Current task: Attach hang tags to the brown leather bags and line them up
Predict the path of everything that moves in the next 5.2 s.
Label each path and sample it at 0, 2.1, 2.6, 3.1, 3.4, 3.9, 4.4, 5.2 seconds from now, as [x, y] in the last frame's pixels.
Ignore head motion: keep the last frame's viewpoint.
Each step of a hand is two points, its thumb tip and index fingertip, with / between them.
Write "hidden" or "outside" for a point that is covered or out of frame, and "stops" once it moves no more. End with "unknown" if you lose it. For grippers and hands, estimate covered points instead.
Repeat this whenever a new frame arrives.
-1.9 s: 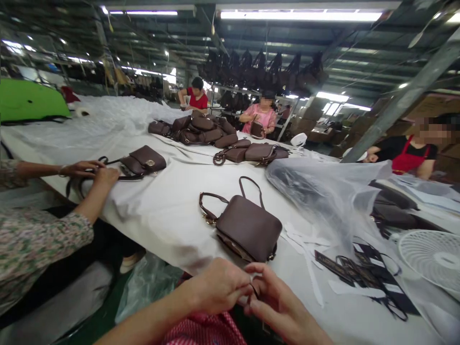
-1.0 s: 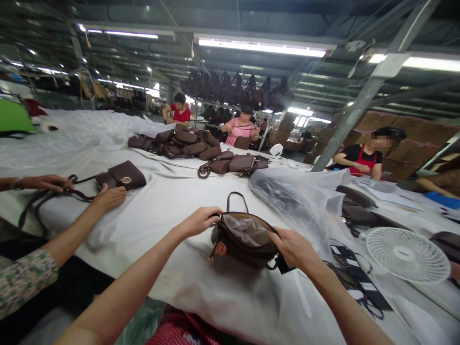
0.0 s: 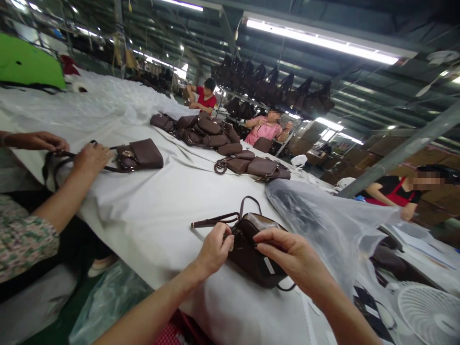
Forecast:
brown leather bag with zipper and strap: [255, 247] [271, 252] [287, 251] [278, 252] [272, 248] [274, 252] [263, 245] [266, 242]
black hang tag with cord: [267, 266] [256, 253] [266, 250] [269, 252] [246, 239] [245, 236] [232, 231] hidden
left hand: [232, 238]/[234, 237] [228, 217]/[226, 217] unknown
right hand: [258, 245]/[253, 243] [234, 219]/[231, 219] [236, 218]/[232, 216] [243, 216]/[239, 215] [251, 255]/[238, 246] [238, 224]/[233, 228] [235, 221]/[229, 225] [222, 214]/[219, 217]

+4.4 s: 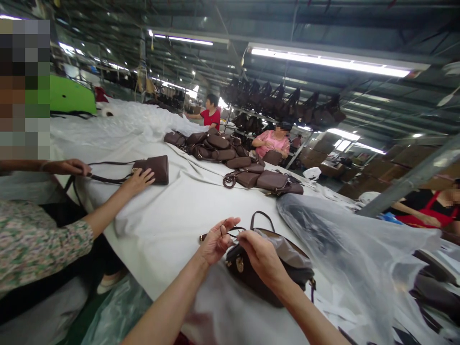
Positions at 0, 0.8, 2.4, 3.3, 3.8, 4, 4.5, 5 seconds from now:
brown leather bag with zipper and strap: [277, 268] [279, 265] [294, 281] [274, 269] [279, 287] [279, 282] [287, 288] [273, 276]
black hang tag with cord: [243, 251] hidden [231, 284] stops
left hand: [225, 226]/[231, 220] [229, 228]/[232, 226] [276, 228]/[268, 237] [254, 220]/[248, 228] [309, 267]/[306, 266] [301, 213]/[296, 216] [321, 213]/[309, 216] [268, 172]/[266, 188]
right hand: [246, 239]/[240, 244] [232, 231]/[230, 234] [307, 197]/[299, 197] unknown

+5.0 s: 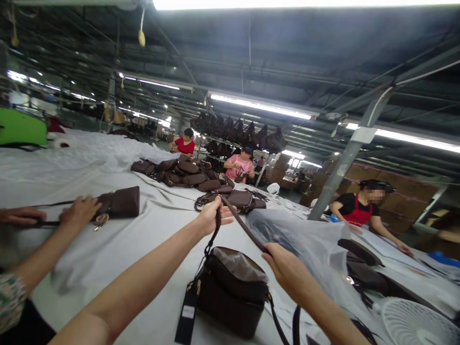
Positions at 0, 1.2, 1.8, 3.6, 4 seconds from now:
brown leather bag with zipper and strap: [232, 292] [227, 283] [228, 281] [236, 285] [233, 286]
white paper strip: hidden hidden hidden [319, 323] [313, 300]
left hand: [223, 194]/[222, 207] [238, 211]/[236, 216] [248, 225]/[242, 223] [233, 226]/[227, 231] [239, 230]/[231, 234]
right hand: [262, 250]/[263, 258] [246, 228]/[240, 226] [250, 231]/[253, 240] [312, 311]/[313, 321] [295, 291]/[291, 290]

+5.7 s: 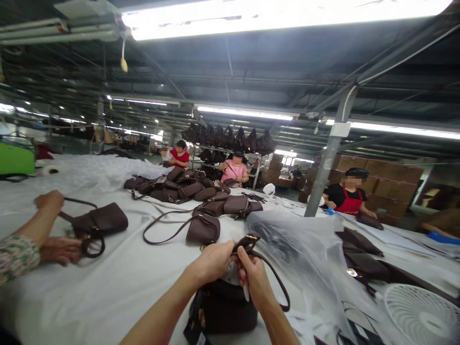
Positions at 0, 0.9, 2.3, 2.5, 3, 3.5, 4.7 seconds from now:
white paper strip: [242, 281] [232, 249] [240, 251] [240, 253] [238, 251] [239, 257] [241, 258]
left hand: [234, 257]/[234, 257] [230, 239]/[228, 248] [236, 255]/[237, 266] [235, 252]/[238, 263] [233, 252]/[235, 263] [234, 249]/[232, 262] [237, 257]/[237, 269]
right hand: [238, 249]/[238, 266] [229, 267]/[228, 246] [237, 250]/[240, 247] [236, 250]/[240, 248] [235, 249]/[237, 248] [239, 253]/[243, 249] [239, 256]/[244, 259]

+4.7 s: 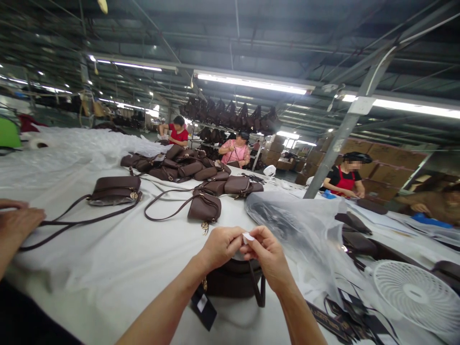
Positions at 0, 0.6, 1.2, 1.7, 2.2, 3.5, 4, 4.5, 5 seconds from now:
brown leather bag with zipper and strap: [232, 275] [234, 273] [234, 269] [232, 271] [243, 265] [236, 271] [233, 264] [246, 270] [256, 275]
white paper strip: [247, 238] [246, 234] [242, 221] [238, 219] [240, 222] hidden hidden hidden hidden
left hand: [242, 237]/[242, 248] [240, 234]/[237, 244] [237, 229]/[240, 237] [241, 232]/[232, 240] [240, 259]/[246, 255] [242, 290]/[241, 293] [246, 285]/[247, 293] [239, 278]/[237, 281] [249, 283]/[247, 278]
right hand: [246, 236]/[250, 239] [246, 225]/[246, 229] [249, 205]/[246, 208] [241, 208]/[249, 204] [245, 236]/[246, 238] [250, 264]/[246, 270] unknown

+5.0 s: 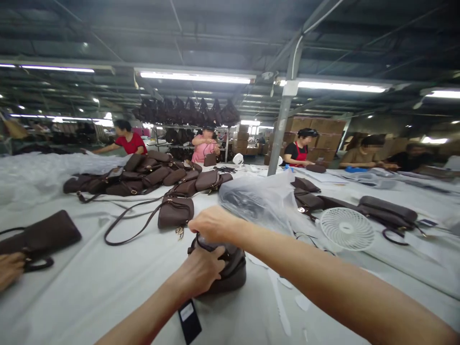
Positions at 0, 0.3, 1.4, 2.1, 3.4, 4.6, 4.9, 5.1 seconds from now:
brown leather bag with zipper and strap: [223, 265] [219, 262] [222, 280] [214, 275] [240, 284] [249, 281] [252, 284] [262, 281]
left hand: [219, 275]/[217, 271] [211, 271]/[211, 261] [225, 279]/[236, 270] [240, 282]/[236, 283] [242, 264]/[245, 266] [252, 249]/[252, 252] [233, 243]/[232, 249] [229, 250]/[228, 257]
right hand: [201, 231]/[195, 233] [228, 248]/[214, 216] [239, 283]/[234, 274] [221, 295]/[235, 274] [254, 291]/[253, 281] [264, 262]/[263, 265] [274, 266]/[276, 270] [288, 261]/[289, 263]

